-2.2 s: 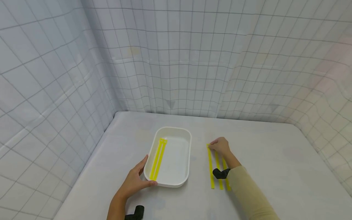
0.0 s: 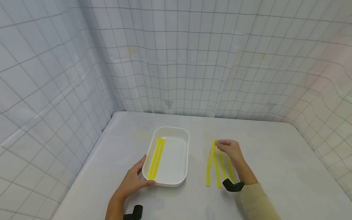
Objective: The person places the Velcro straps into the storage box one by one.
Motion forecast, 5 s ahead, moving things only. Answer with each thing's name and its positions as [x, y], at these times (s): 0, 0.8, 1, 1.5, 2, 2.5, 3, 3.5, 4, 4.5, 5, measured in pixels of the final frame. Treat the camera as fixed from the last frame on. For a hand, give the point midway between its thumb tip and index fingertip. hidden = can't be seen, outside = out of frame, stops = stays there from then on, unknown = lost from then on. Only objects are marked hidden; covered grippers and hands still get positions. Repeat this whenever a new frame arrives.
yellow Velcro strap: [210, 163] [210, 163] [210, 164] [212, 164] [213, 165] [214, 163] [207, 147] [189, 147] [177, 151] [168, 157] [163, 159]
right hand: [210, 142] [211, 145] [212, 146] [215, 146] [215, 147] [218, 146] [215, 132] [195, 132] [180, 135] [170, 139] [164, 141]

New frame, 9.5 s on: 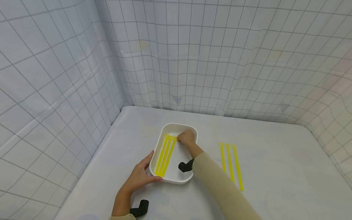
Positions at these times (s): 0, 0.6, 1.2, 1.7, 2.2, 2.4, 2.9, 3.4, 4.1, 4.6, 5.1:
right hand: [174, 139] [172, 136] [178, 129] [192, 131] [203, 135] [207, 138] [218, 140] [219, 142] stops

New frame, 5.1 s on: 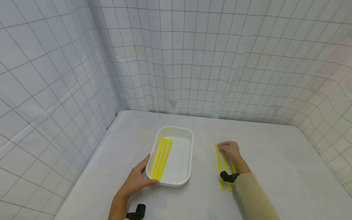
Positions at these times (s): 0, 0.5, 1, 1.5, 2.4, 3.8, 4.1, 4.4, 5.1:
yellow Velcro strap: [219, 166] [218, 166] [217, 166] [219, 166] [229, 168] [228, 170] [221, 160] [198, 144] [179, 149]
right hand: [213, 145] [217, 144] [220, 143] [224, 146] [230, 150] [233, 151] [229, 141] [217, 131] [183, 134]

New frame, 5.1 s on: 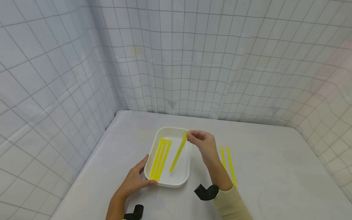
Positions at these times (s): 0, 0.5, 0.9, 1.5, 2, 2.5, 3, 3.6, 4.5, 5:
yellow Velcro strap: [179, 152] [172, 157] [171, 161] [170, 160] stops
right hand: [182, 134] [174, 139] [170, 143] stops

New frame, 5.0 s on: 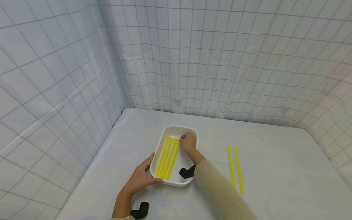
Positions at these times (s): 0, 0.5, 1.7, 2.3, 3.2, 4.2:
right hand: [175, 139] [175, 133] [203, 139] [215, 144] [226, 146] [223, 147]

